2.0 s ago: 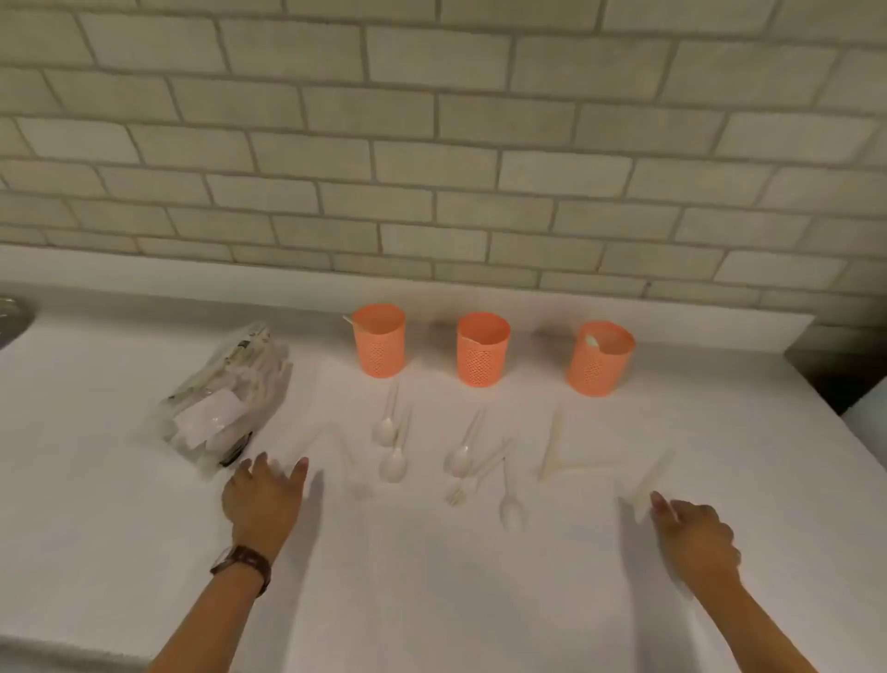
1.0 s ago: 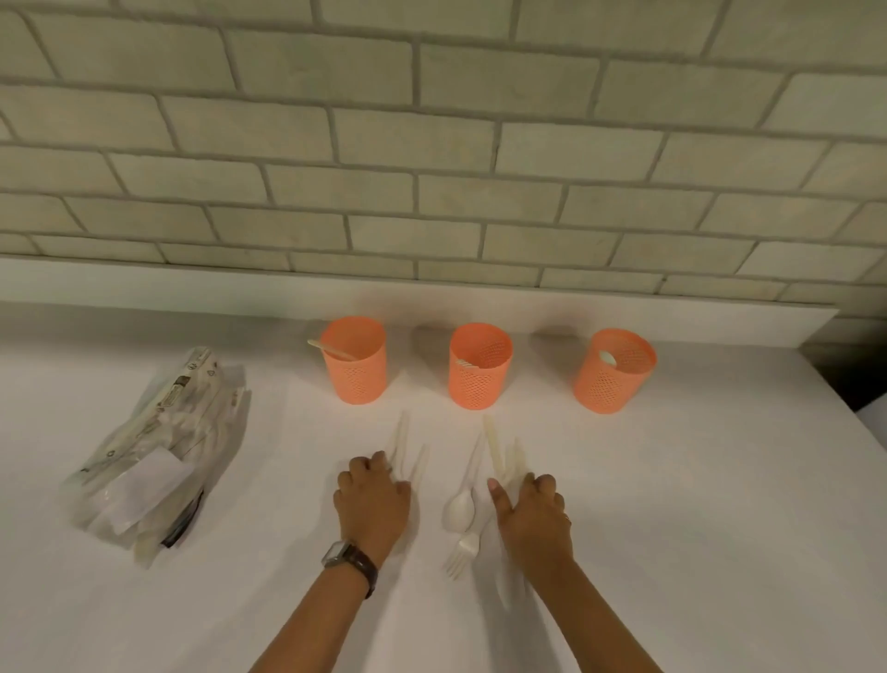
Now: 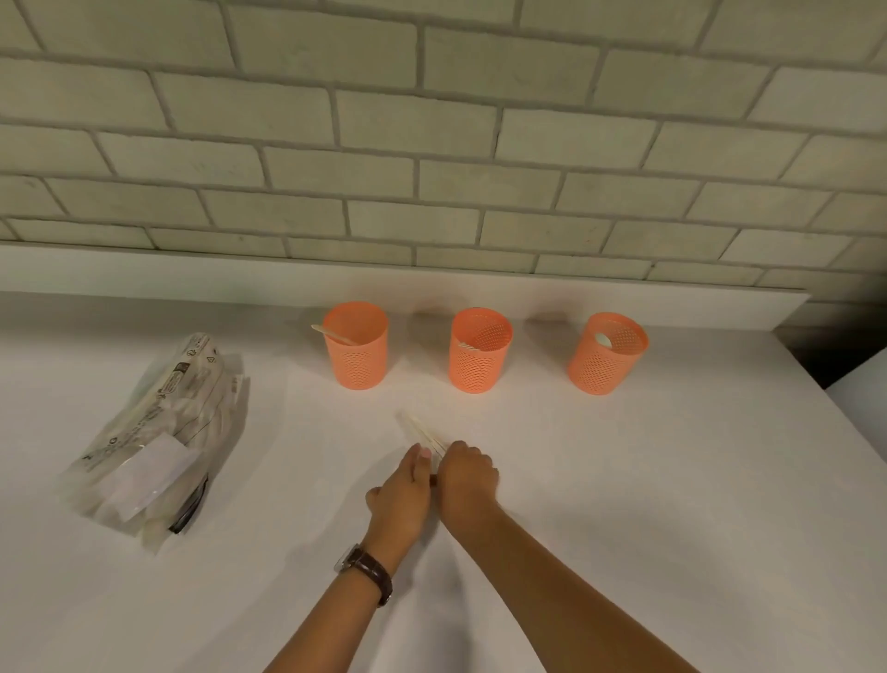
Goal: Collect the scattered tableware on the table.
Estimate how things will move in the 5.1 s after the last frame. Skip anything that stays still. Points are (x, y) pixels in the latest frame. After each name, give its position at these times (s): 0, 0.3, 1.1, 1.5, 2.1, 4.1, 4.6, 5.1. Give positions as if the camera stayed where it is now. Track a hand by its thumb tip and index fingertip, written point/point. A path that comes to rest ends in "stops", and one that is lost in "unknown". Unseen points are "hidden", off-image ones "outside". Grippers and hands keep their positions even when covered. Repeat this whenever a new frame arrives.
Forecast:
bunch of white plastic cutlery: (437, 451) (472, 473) (539, 394) (507, 402) (485, 439) (502, 410) (496, 428) (429, 443)
left hand: (422, 447)/(441, 445) (371, 448)/(391, 439) (442, 442)/(472, 419) (452, 434)/(478, 418) (447, 469)/(512, 363) (560, 445)/(564, 413) (547, 452)/(551, 416) (466, 448)/(477, 445)
right hand: (445, 473)/(459, 458) (470, 473)/(475, 459) (501, 388)/(508, 385) (465, 421)/(462, 406) (503, 446)/(509, 450) (492, 461)/(462, 413) unknown

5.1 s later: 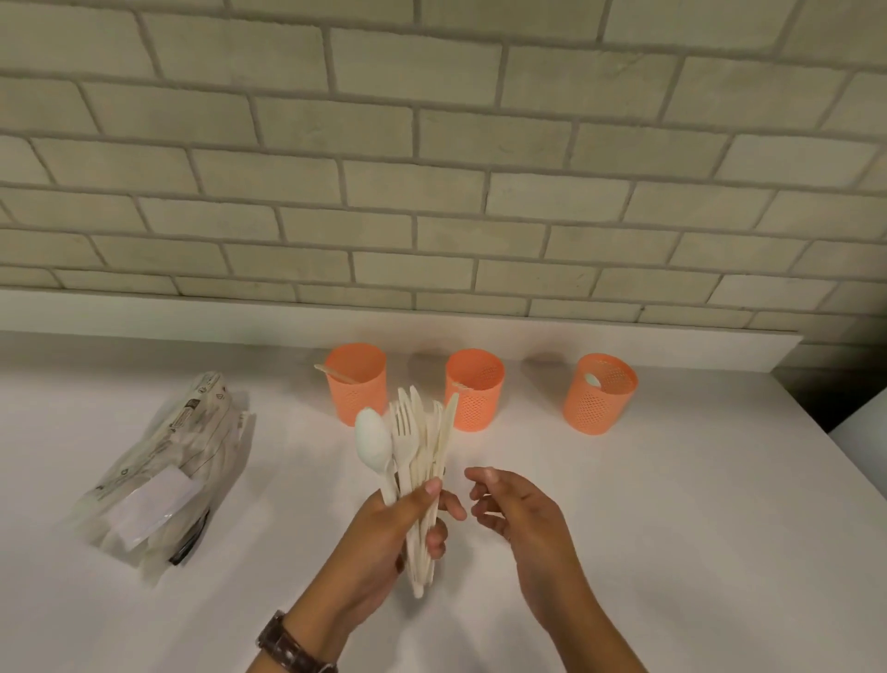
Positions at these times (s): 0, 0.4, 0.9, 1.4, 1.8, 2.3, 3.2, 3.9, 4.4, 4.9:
bunch of white plastic cutlery: (412, 475) (409, 506) (287, 460) (324, 453) (407, 445) (431, 460) (359, 433) (415, 469) (283, 462) (284, 455)
white plastic knife: (445, 444) (446, 493) (368, 313) (355, 360) (355, 360) (355, 360) (355, 360) (355, 360) hidden hidden
white plastic forks: hidden hidden (317, 432) (352, 428) (431, 428) (463, 443) (456, 370) stops
white plastic knives: hidden hidden hidden hidden hidden hidden (375, 420) (439, 457) (389, 323) (361, 353)
left hand: (444, 480)/(457, 478) (438, 504)/(454, 507) (323, 459)/(330, 452) (350, 451)/(361, 450) (433, 458)/(442, 452) (464, 479)/(462, 463) (378, 430)/(394, 428) (454, 483)/(455, 454) (325, 450)/(314, 464) (314, 452)/(326, 460)
right hand: (532, 496)/(514, 501) (435, 491)/(434, 497) (360, 312)/(364, 321) (366, 403)/(368, 411) (403, 453)/(424, 444) (445, 453)/(452, 473) (483, 359)/(485, 340) (429, 467)/(428, 483) (381, 325)/(388, 340) (369, 347)/(372, 348)

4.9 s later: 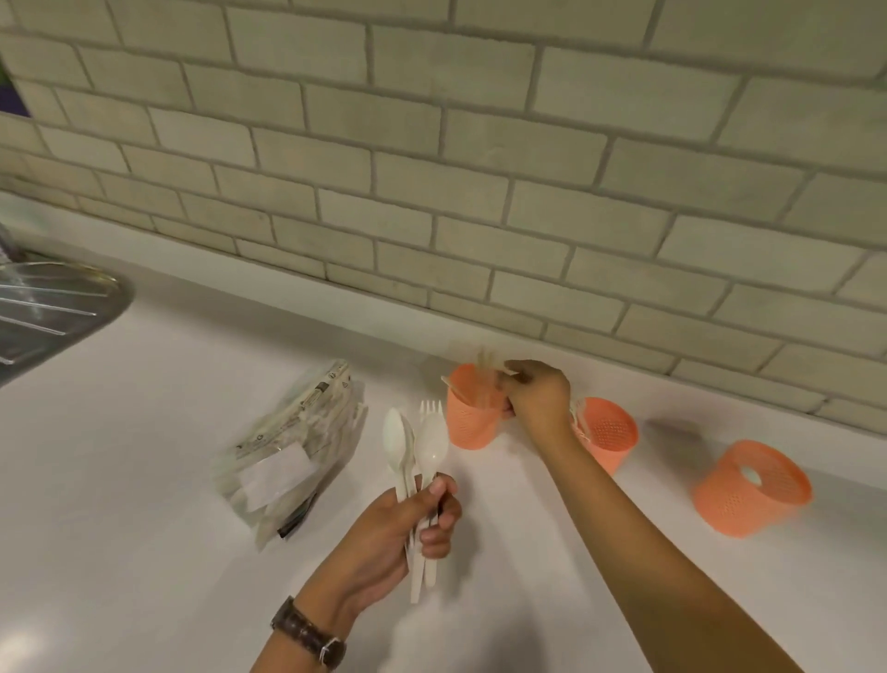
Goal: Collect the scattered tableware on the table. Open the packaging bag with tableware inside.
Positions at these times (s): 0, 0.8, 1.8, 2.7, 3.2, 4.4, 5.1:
bunch of white plastic cutlery: (417, 479) (637, 554) (554, 506) (451, 504) (494, 492) (878, 440) (769, 455)
white plastic spoon: (431, 455) (644, 535) (782, 455) (782, 455) (782, 455) (782, 455) hidden
white plastic fork: hidden (683, 492) (597, 482) (651, 357) (580, 419) stops
left hand: (447, 485)/(456, 496) (705, 617)/(716, 618) (602, 530)/(624, 546) (495, 508)/(494, 512) (502, 509)/(522, 502) (677, 490)/(701, 475) (429, 470)/(449, 463)
right hand: (502, 377)/(502, 377) (676, 564)/(689, 580) (718, 486)/(715, 494) (648, 361)/(652, 365) (624, 451)/(629, 429) (864, 433)/outside (663, 522)/(668, 508)

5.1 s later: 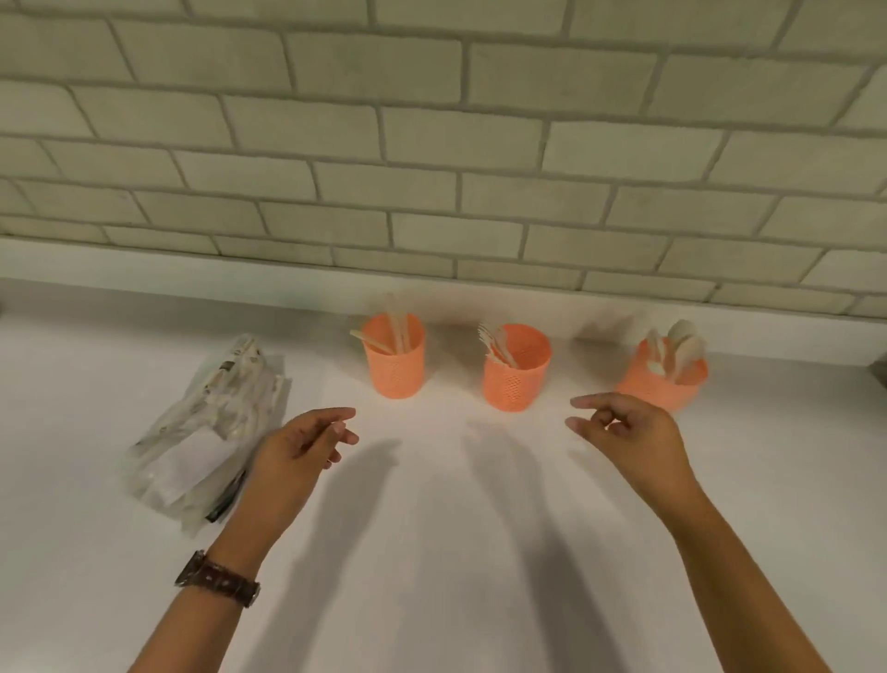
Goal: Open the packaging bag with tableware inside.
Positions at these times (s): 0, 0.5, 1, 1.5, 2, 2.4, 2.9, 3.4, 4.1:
translucent plastic zip bag: (208, 437) (208, 437) (220, 433) (190, 427) (164, 411) (140, 411) (57, 435) (97, 418) (119, 439)
left hand: (337, 421)/(356, 410) (74, 461)/(89, 442) (164, 492)/(175, 464) (47, 402)/(48, 368) outside/(2, 440) outside outside outside outside
right hand: (568, 421)/(571, 408) (297, 482)/(283, 483) (168, 441)/(218, 456) (194, 484)/(191, 508) (262, 356)/(250, 314) (223, 313)/(215, 313) outside (228, 314)/(201, 308) (182, 401)/(186, 402)

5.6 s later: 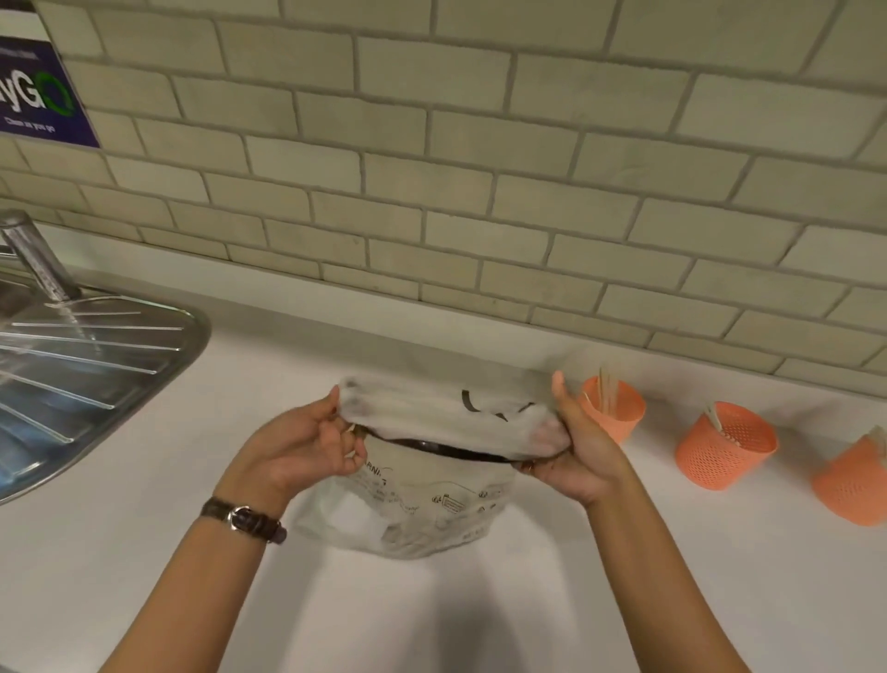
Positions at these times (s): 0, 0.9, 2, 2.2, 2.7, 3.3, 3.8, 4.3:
translucent plastic zip bag: (432, 465) (393, 481) (405, 476) (409, 478) (407, 489) (396, 487) (395, 459) (386, 471)
bundle of cream knives and forks: hidden hidden hidden hidden hidden hidden (395, 457) (378, 468)
left hand: (346, 388)/(362, 389) (319, 477)/(331, 443) (294, 465)/(297, 468) (296, 465)/(336, 464) (322, 524)/(342, 461) (294, 480)/(331, 486) (328, 489)/(335, 396) (346, 515)/(341, 419)
right hand: (544, 372)/(498, 396) (474, 464)/(458, 454) (494, 461)/(514, 441) (505, 455)/(501, 466) (478, 494)/(461, 483) (487, 461)/(496, 450) (480, 446)/(438, 387) (406, 473)/(403, 452)

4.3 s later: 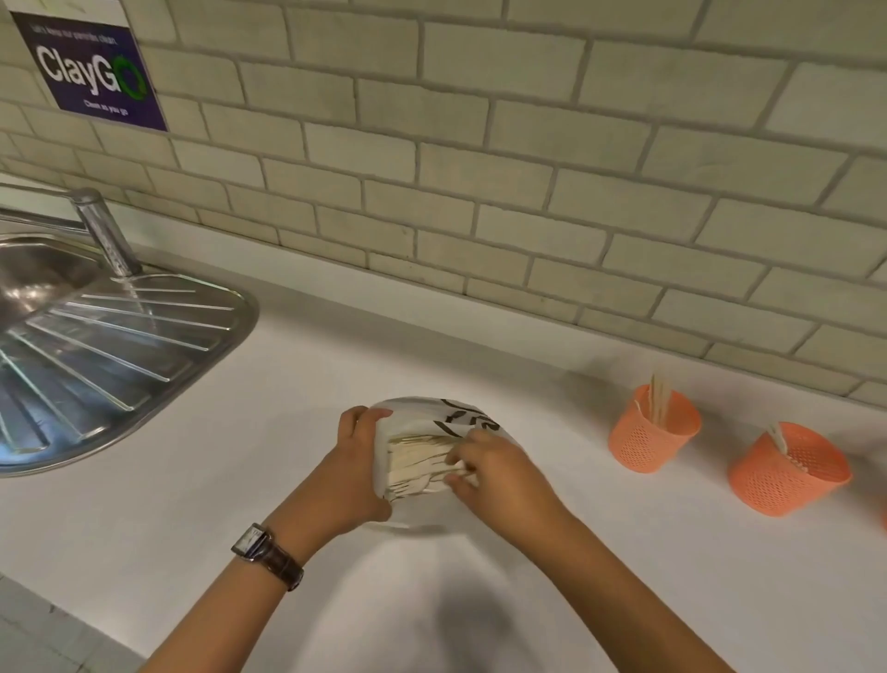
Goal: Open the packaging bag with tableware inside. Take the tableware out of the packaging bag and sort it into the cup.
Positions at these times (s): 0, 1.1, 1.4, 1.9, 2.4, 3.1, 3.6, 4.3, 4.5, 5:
bundle of cream knives and forks: (423, 462) (435, 442) (456, 416) (539, 365) (804, 557) outside outside outside outside outside
few cream plastic knives: hidden hidden hidden hidden hidden hidden outside outside (820, 482) (680, 395)
left hand: (389, 506)/(388, 410) (378, 485)/(389, 400) (374, 478)/(383, 397) (393, 447)/(389, 390) (674, 517)/(700, 519) outside outside outside (822, 486)/(848, 487) (685, 409)/(668, 396)
right hand: (451, 470)/(448, 448) (449, 456)/(440, 436) (466, 443)/(452, 424) (498, 368)/(503, 376) (754, 534)/(724, 528) outside outside outside outside outside

